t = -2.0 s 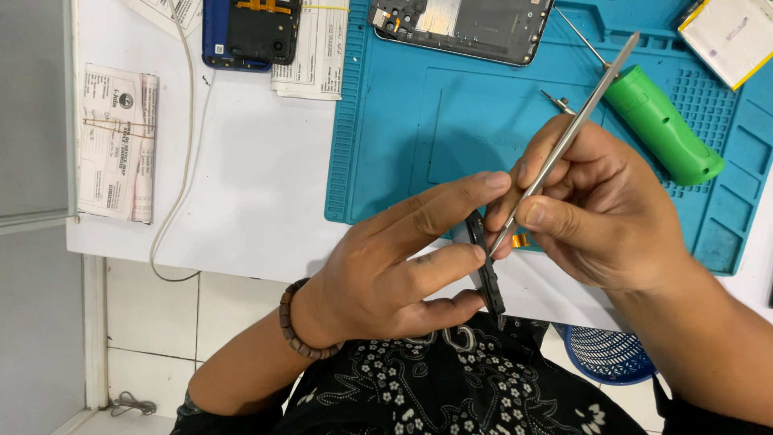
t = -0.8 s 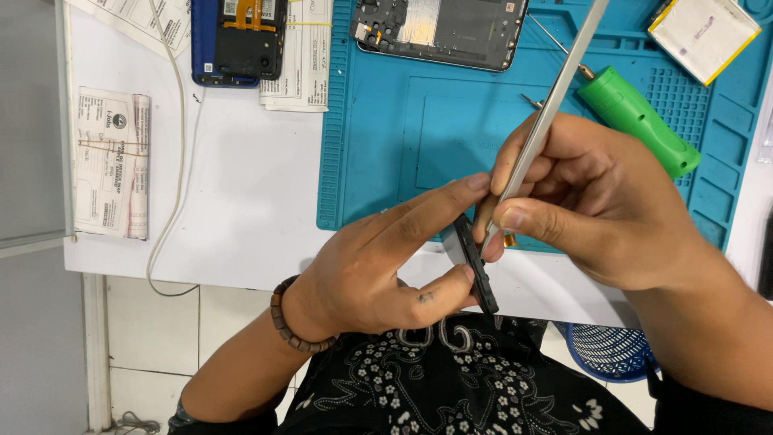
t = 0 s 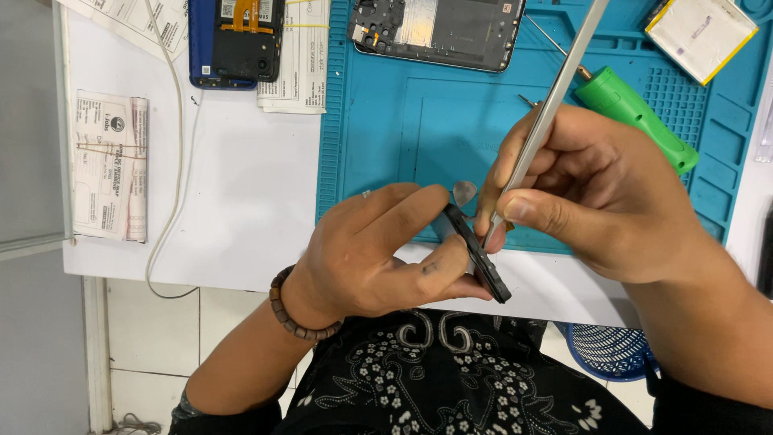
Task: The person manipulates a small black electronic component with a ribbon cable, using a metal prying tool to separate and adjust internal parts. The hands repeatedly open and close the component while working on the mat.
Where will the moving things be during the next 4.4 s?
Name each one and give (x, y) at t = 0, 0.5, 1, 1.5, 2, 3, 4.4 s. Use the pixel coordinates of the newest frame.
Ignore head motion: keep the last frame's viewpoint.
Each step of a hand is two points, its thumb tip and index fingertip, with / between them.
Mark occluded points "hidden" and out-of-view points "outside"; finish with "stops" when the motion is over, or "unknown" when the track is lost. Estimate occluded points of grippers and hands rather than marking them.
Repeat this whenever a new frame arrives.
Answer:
metal tweezers: (548, 114) (548, 111) (545, 114) (537, 114) (529, 117) (600, 134) (609, 130)
left hand: (496, 298)/(458, 249) (498, 296)/(456, 239) (498, 299)/(453, 240) (496, 301)/(451, 241) (495, 305)/(451, 247) (487, 307)/(443, 247) (494, 280)/(475, 269)
right hand: (502, 204)/(495, 188) (506, 202)/(500, 187) (503, 204)/(495, 188) (499, 208)/(491, 199) (497, 216)/(487, 210) (508, 234)/(502, 224) (518, 221)/(505, 211)

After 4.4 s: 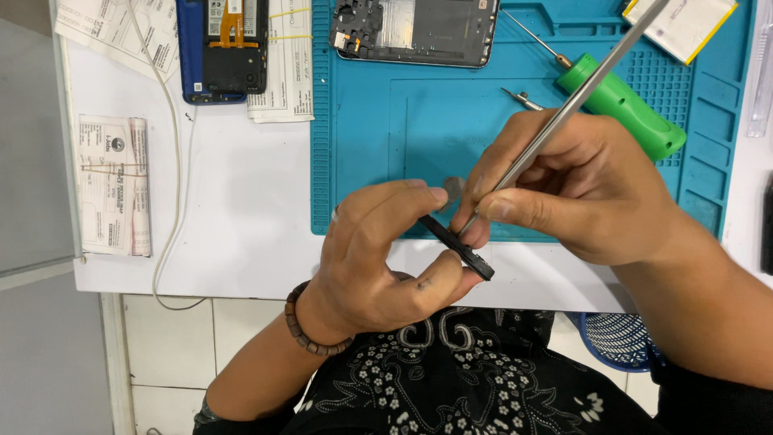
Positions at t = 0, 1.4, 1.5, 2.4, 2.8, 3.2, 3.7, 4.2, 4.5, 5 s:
black phone assembly with orange ribbon cable: (457, 245) (459, 241) (460, 243) (469, 218) (471, 205) (457, 209) (426, 215) (448, 210) (460, 201) (462, 200)
metal tweezers: (565, 111) (502, 113) (500, 124) (492, 120) stops
small thin metal prying pick: (454, 188) (454, 188) (454, 188) (454, 188) (454, 188) (454, 188) (453, 188) (496, 214) (536, 239) (494, 230)
left hand: (473, 268)/(452, 258) (502, 264)/(444, 262) (505, 264)/(446, 264) (494, 221)/(455, 227) (498, 214)/(450, 212) (492, 221)/(434, 218) (478, 233)/(399, 220) (485, 218)/(427, 214) (485, 198)/(433, 208) (472, 198)/(443, 207)
right hand: (488, 207)/(477, 199) (519, 148)/(555, 139) (514, 145)/(547, 147) (500, 242)/(524, 240) (499, 210)/(531, 214) (500, 232)/(515, 225) (461, 193)/(481, 173) (502, 189)/(494, 185) (544, 242)/(576, 256) (496, 240)/(510, 244)

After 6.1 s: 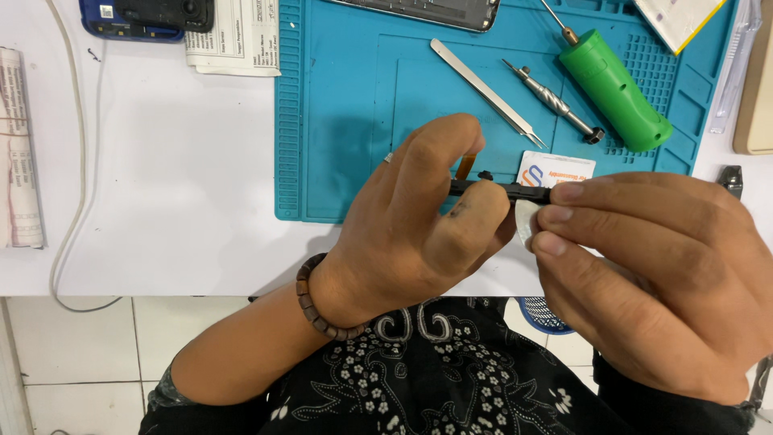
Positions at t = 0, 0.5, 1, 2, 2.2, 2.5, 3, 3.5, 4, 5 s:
black phone assembly with orange ribbon cable: (500, 191) (502, 198) (500, 206) (503, 202) (513, 201) (519, 199) (533, 193) (525, 204) (521, 212) (510, 219)
small thin metal prying pick: (527, 224) (528, 227) (528, 234) (555, 221) (551, 223) hidden hidden hidden hidden hidden
left hand: (480, 177)/(479, 202) (496, 191)/(484, 208) (510, 218)/(483, 212) (529, 227)/(468, 223) (539, 226)/(483, 221) (548, 216)/(504, 223) (544, 225)/(523, 215) (537, 236)/(510, 227) (520, 236)/(504, 240) (498, 242)/(481, 254)
right hand: (533, 253)/(548, 243) (558, 245)/(559, 240) (571, 254)/(552, 249) (603, 217)/(602, 222) (601, 216)/(606, 219) (599, 220)/(597, 208) (579, 210)/(581, 198) (568, 228)/(563, 219) (553, 239)/(547, 224) (547, 249)/(532, 229)

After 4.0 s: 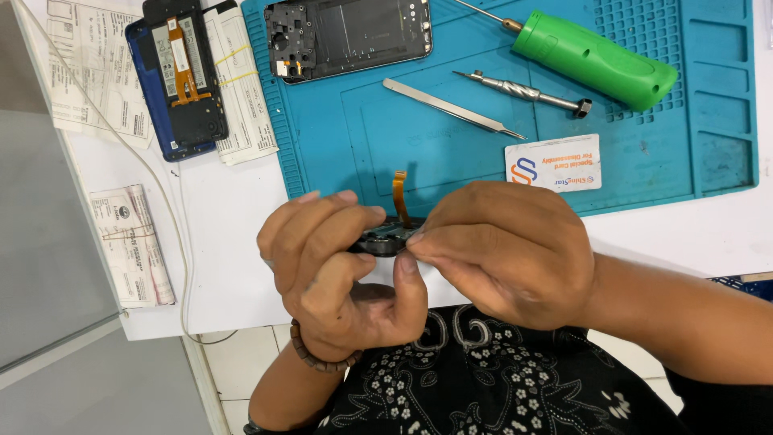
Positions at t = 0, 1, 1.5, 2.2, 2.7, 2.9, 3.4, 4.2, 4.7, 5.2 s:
black phone assembly with orange ribbon cable: (386, 238) (382, 245) (384, 247) (371, 243) (356, 239) (355, 239) (367, 242) (373, 250) (377, 238) (389, 225)
small thin metal prying pick: hidden hidden hidden hidden hidden hidden hidden (416, 266) (413, 245) (421, 235)
left hand: (399, 257)/(365, 266) (382, 265)/(354, 280) (383, 267)/(350, 280) (364, 268)/(326, 277) (344, 260)/(292, 271) (340, 259)/(291, 272) (352, 264)/(306, 273) (368, 274)/(338, 278) (370, 252)/(357, 253) (379, 237)/(357, 239)
right hand: (422, 255)/(421, 241) (419, 265)/(410, 248) (421, 261)/(414, 249) (419, 247)/(415, 237) (425, 238)/(421, 226) (425, 237)/(423, 227) (443, 240)/(432, 229) (434, 269)/(424, 259) (424, 247)/(429, 232) (433, 217)/(432, 232)

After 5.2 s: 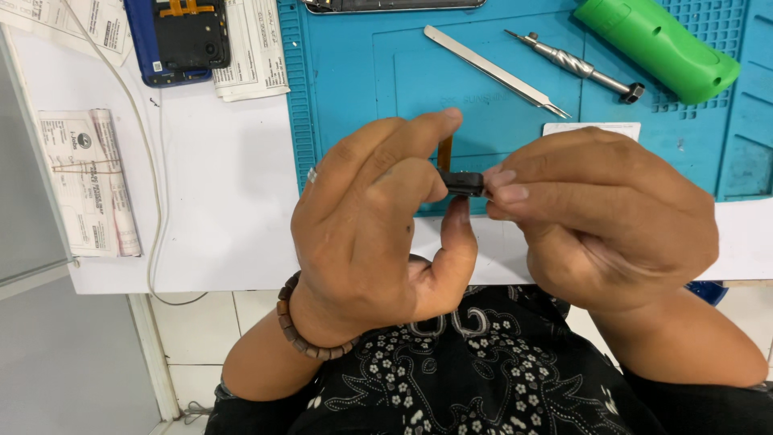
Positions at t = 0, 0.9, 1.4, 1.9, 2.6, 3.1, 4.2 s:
black phone assembly with orange ribbon cable: (459, 182) (440, 168) (428, 170) (443, 163) (466, 169) (479, 170) (485, 166)
small thin metal prying pick: (490, 199) (489, 185) (462, 197) (483, 192) (502, 199) (511, 197) (521, 192)
left hand: (446, 195)/(430, 192) (431, 182)/(393, 174) (433, 184)/(400, 181) (437, 181)/(420, 180) (444, 184)/(441, 183) (442, 189)/(453, 178) (440, 177)/(456, 173)
right hand: (508, 180)/(506, 197) (494, 185)/(512, 186) (458, 198)/(493, 198) (469, 189)/(519, 201) (488, 197)/(536, 215) (499, 194)/(543, 214) (517, 176)/(551, 197)

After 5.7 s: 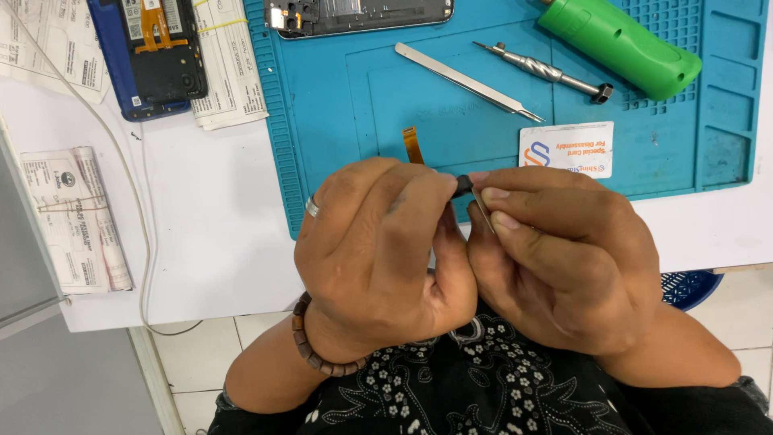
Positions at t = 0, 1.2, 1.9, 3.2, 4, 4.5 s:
black phone assembly with orange ribbon cable: (460, 185) (464, 198) (449, 205) (471, 199) (473, 201) (474, 208)
small thin metal prying pick: (484, 214) (497, 218) (499, 221) (511, 226) (500, 227) (499, 235)
left hand: (429, 204)/(445, 189) (442, 222)/(456, 196) (440, 225)/(436, 229) (474, 216)/(460, 213) (471, 225)/(466, 222) (463, 236)/(467, 231)
right hand: (479, 221)/(507, 227) (494, 211)/(516, 211) (492, 205)/(511, 219) (494, 232)/(537, 229) (486, 230)/(518, 233) (488, 244)/(518, 241)

